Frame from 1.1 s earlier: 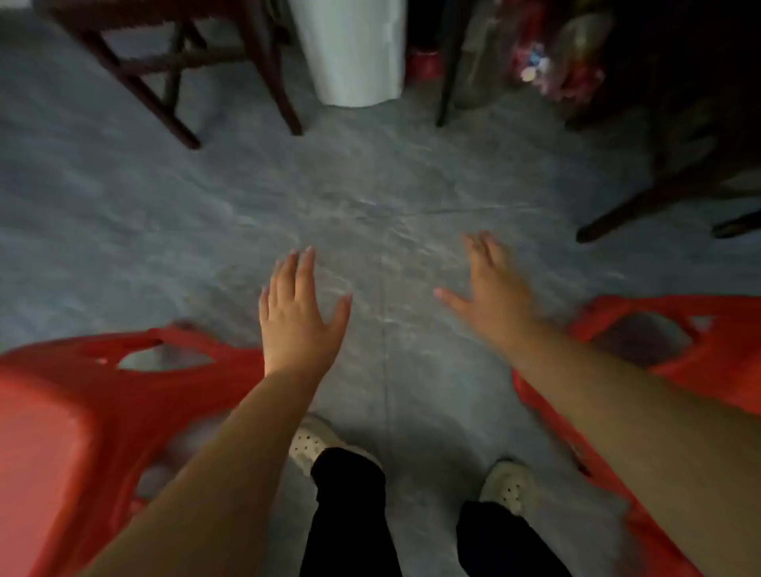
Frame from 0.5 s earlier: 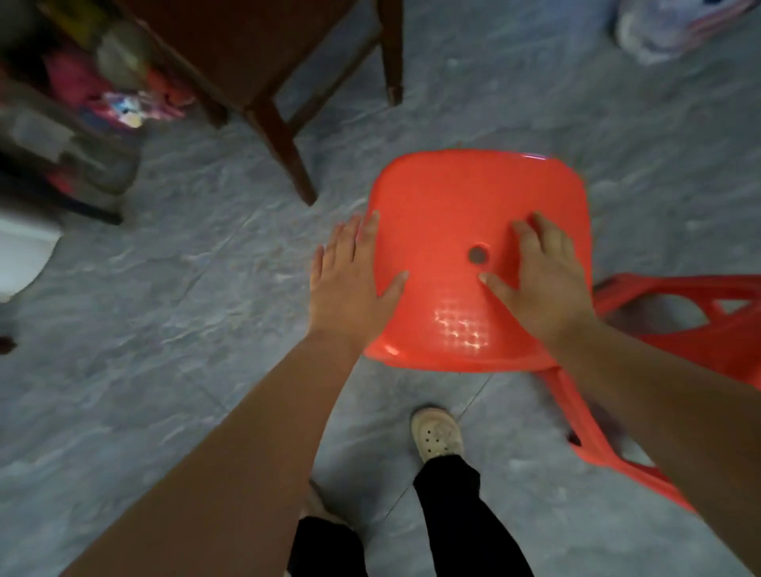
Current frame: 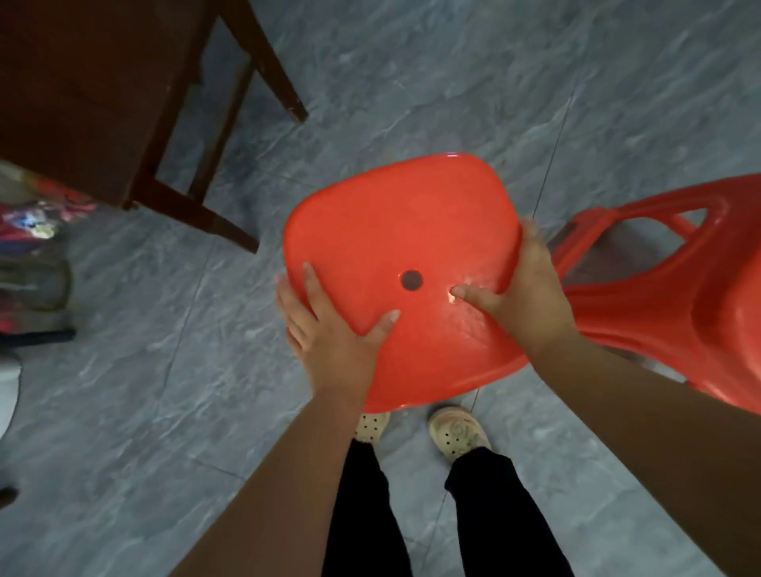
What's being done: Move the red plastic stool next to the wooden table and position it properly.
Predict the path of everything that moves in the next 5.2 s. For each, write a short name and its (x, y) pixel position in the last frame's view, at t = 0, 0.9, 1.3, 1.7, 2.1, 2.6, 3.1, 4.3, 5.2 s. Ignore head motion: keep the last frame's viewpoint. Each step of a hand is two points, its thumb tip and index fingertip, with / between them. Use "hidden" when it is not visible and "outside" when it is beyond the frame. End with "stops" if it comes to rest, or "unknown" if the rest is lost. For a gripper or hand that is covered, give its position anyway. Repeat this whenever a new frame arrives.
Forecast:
red plastic stool: (411, 281) (580, 532) outside outside outside outside outside stops
red plastic stool: (719, 303) (719, 303) (719, 303) (719, 303) (719, 303) (719, 303) (719, 303) outside outside
left hand: (397, 307)/(305, 265) outside/(652, 501) outside outside outside outside outside outside outside
right hand: (449, 293)/(523, 217) outside outside outside outside outside outside outside outside

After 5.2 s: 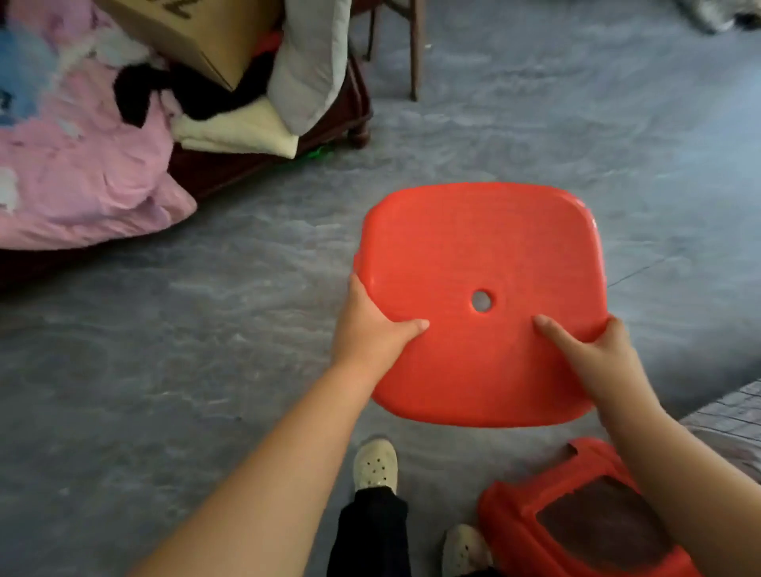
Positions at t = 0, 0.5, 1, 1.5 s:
red plastic stool: (482, 301) outside outside outside
left hand: (430, 322)/(378, 276) (715, 226)/(645, 178) outside outside
right hand: (533, 315)/(573, 314) outside outside outside

